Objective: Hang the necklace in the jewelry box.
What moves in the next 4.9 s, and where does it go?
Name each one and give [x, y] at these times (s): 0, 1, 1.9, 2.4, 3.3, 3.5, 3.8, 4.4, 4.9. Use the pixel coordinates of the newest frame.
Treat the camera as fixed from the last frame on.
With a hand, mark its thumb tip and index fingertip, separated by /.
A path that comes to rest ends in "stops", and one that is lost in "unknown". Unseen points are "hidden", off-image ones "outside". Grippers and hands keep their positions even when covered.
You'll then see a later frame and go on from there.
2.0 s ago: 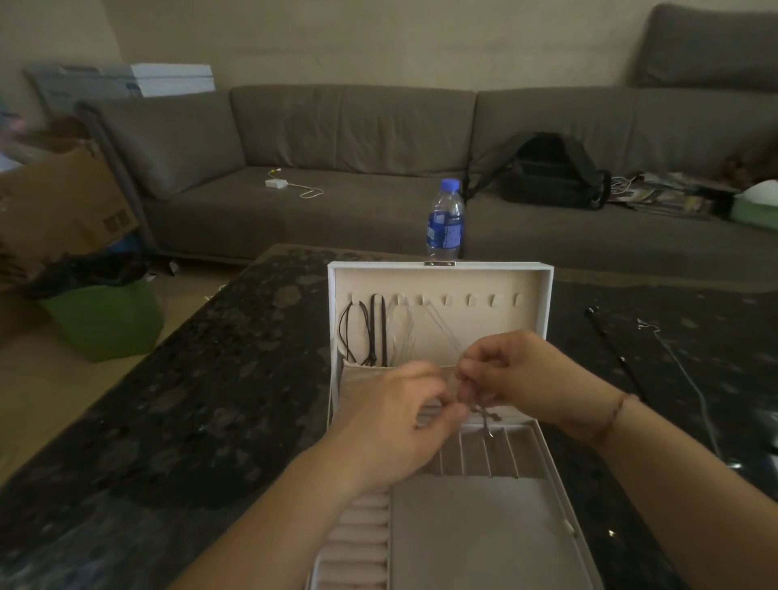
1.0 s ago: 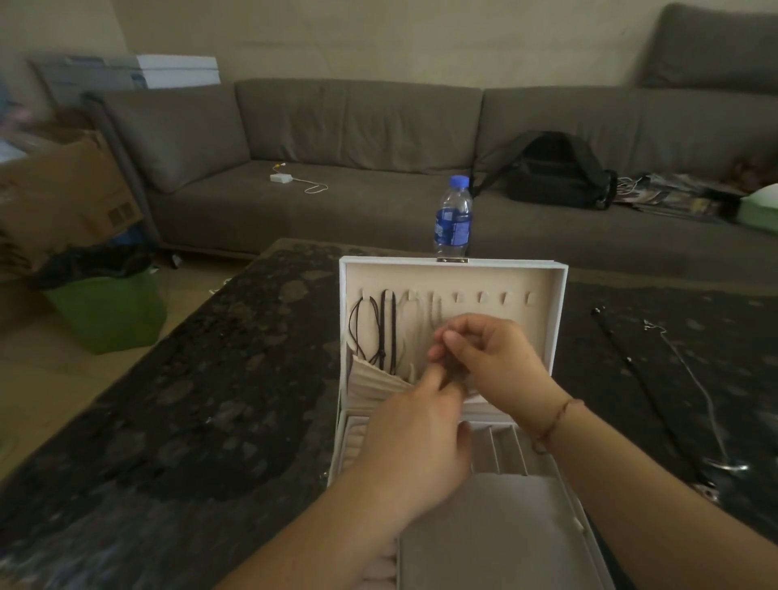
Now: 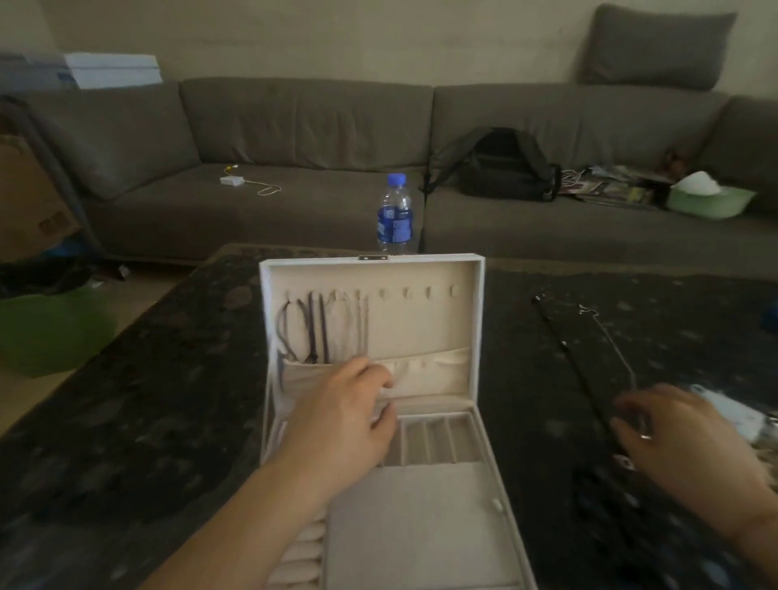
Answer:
black cord pendant necklace: [579, 375] [588, 391] [669, 402] [480, 379] [503, 269] [446, 273] [398, 319] [387, 313] [393, 288]
left hand: [399, 400]/[396, 384] [595, 418]/[603, 421] [562, 361]/[557, 401] [410, 303]/[523, 259] [274, 272]/[329, 254] [298, 291]/[331, 281] [334, 266]/[376, 265] [378, 300]/[389, 288] [363, 365]/[369, 343]

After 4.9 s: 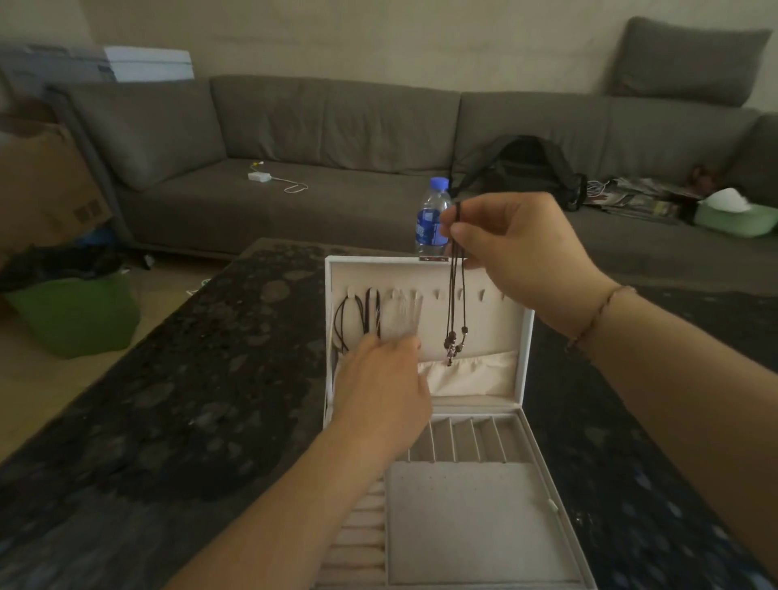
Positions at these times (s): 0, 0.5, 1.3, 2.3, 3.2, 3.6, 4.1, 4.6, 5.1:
black cord pendant necklace: [456, 290] [438, 288] [435, 308] [456, 312] [451, 312] [448, 320] [446, 332] [444, 335] [445, 327]
left hand: [422, 363]/[425, 341] [433, 373]/[431, 368] [429, 346]/[426, 349] [461, 289]/[450, 278] [436, 275]/[420, 305] [438, 289]/[424, 314] [441, 350]/[426, 364] [424, 359]/[416, 371] [428, 368]/[425, 379]
right hand: [455, 222]/[440, 214] [447, 220]/[436, 210] [458, 282]/[458, 287] [475, 283]/[464, 270] [473, 282]/[464, 290] [460, 320]/[464, 321] [462, 345]/[459, 341] [453, 384]/[447, 345] [435, 352]/[433, 360]

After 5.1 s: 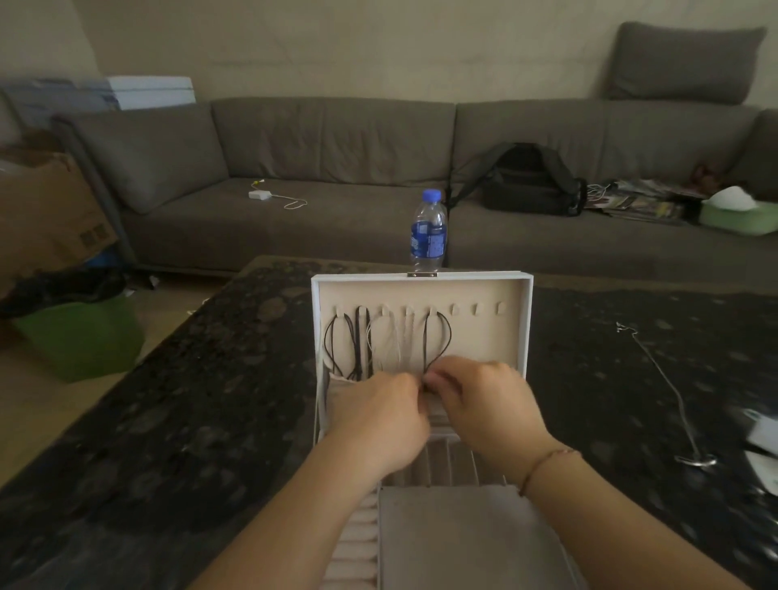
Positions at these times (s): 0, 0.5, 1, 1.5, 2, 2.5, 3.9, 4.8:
left hand: [422, 387]/[419, 398] [423, 403]/[417, 399] [418, 397]/[409, 397] [385, 397]/[400, 385] [407, 386]/[393, 390] [408, 391]/[397, 385] [380, 333]/[369, 341] [388, 344]/[387, 341]
right hand: [427, 370]/[426, 378] [464, 362]/[456, 359] [441, 377]/[436, 373] [438, 384]/[430, 367] [412, 424]/[417, 400] [421, 391]/[423, 386] [396, 387]/[410, 390] [395, 361]/[397, 370]

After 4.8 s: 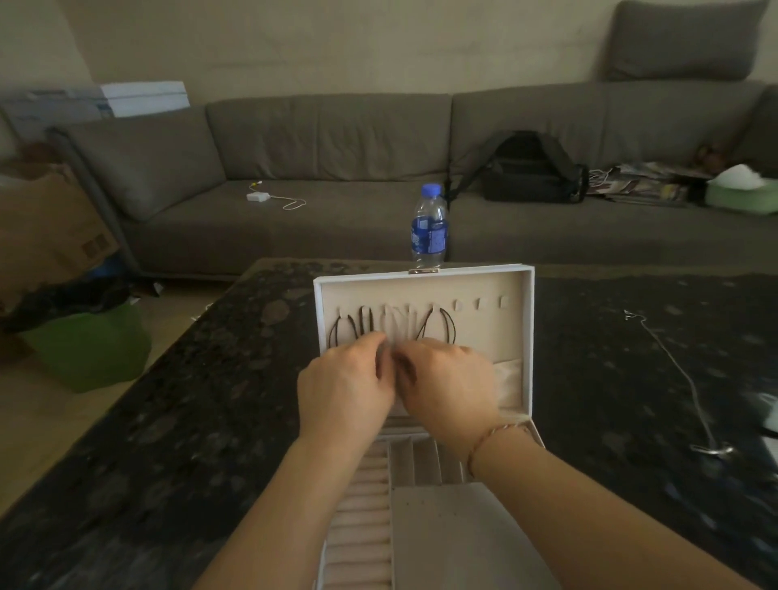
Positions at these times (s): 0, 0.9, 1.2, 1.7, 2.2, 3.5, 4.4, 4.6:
silver chain necklace with bow pendant: [689, 378] [689, 378] [683, 388] outside [749, 410] [590, 281] [499, 253] [481, 264]
left hand: [392, 343]/[390, 340] outside [719, 446]/[745, 388] outside [747, 410]/[769, 442] [526, 335]/[544, 363] [478, 393]/[476, 370] [484, 394]/[481, 372]
right hand: [400, 360]/[402, 370] [707, 437]/[712, 443] [728, 446]/[742, 460] outside outside [635, 249]/[647, 283] [500, 186]/[503, 207] [488, 198]/[488, 215]

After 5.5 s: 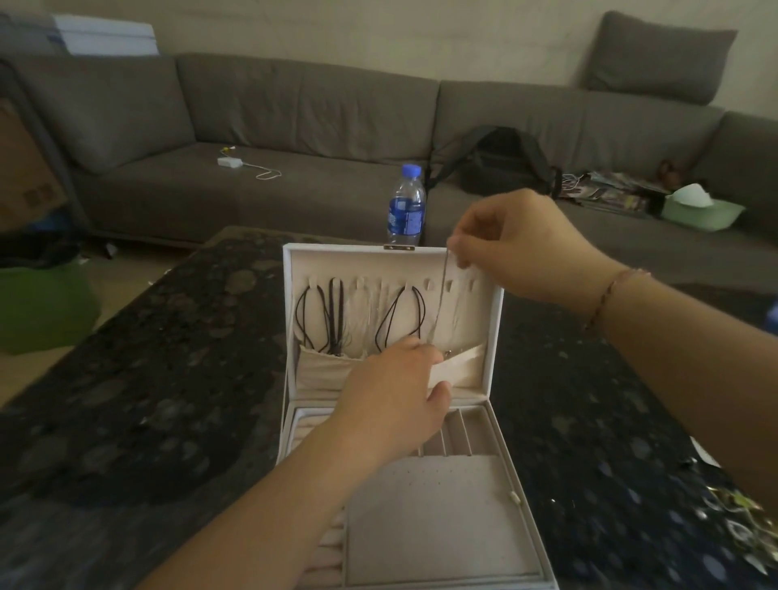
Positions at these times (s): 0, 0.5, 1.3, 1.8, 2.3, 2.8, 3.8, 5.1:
silver chain necklace with bow pendant: [444, 292] [437, 313] [436, 321] [433, 313] [553, 313] stops
left hand: [449, 371]/[446, 349] [439, 350]/[427, 299] [443, 352]/[429, 277] [439, 350]/[439, 317] [388, 325]/[393, 311] [392, 334]/[392, 341] [278, 396]/[262, 449] [450, 413]/[419, 442]
right hand: [452, 235]/[453, 248] [428, 258]/[430, 260] [438, 260]/[449, 278] [439, 350]/[445, 352] [429, 352]/[435, 336] [401, 329]/[406, 341] [518, 489]/[512, 444] [645, 476]/[642, 488]

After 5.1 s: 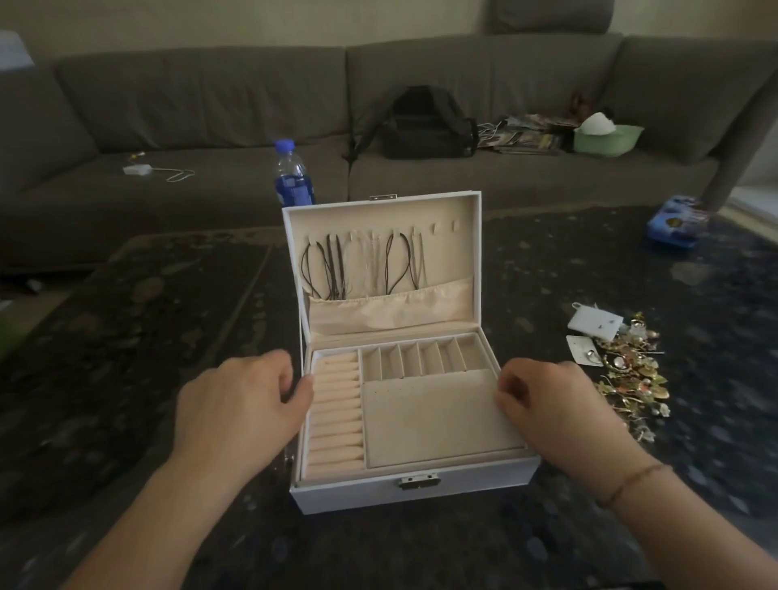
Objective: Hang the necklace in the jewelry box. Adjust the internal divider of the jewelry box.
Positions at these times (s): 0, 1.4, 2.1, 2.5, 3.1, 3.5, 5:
left hand: [315, 368]/[283, 398] [372, 386]/[377, 381] [378, 384]/[383, 378] [365, 399]/[369, 388] [310, 432]/[283, 465] [314, 420]/[299, 451] [328, 356]/[330, 354]
right hand: [498, 384]/[498, 395] [461, 370]/[450, 372] [455, 344]/[468, 363] [458, 345]/[465, 354] [502, 407]/[526, 425] [509, 402]/[527, 431] [463, 347]/[456, 331]

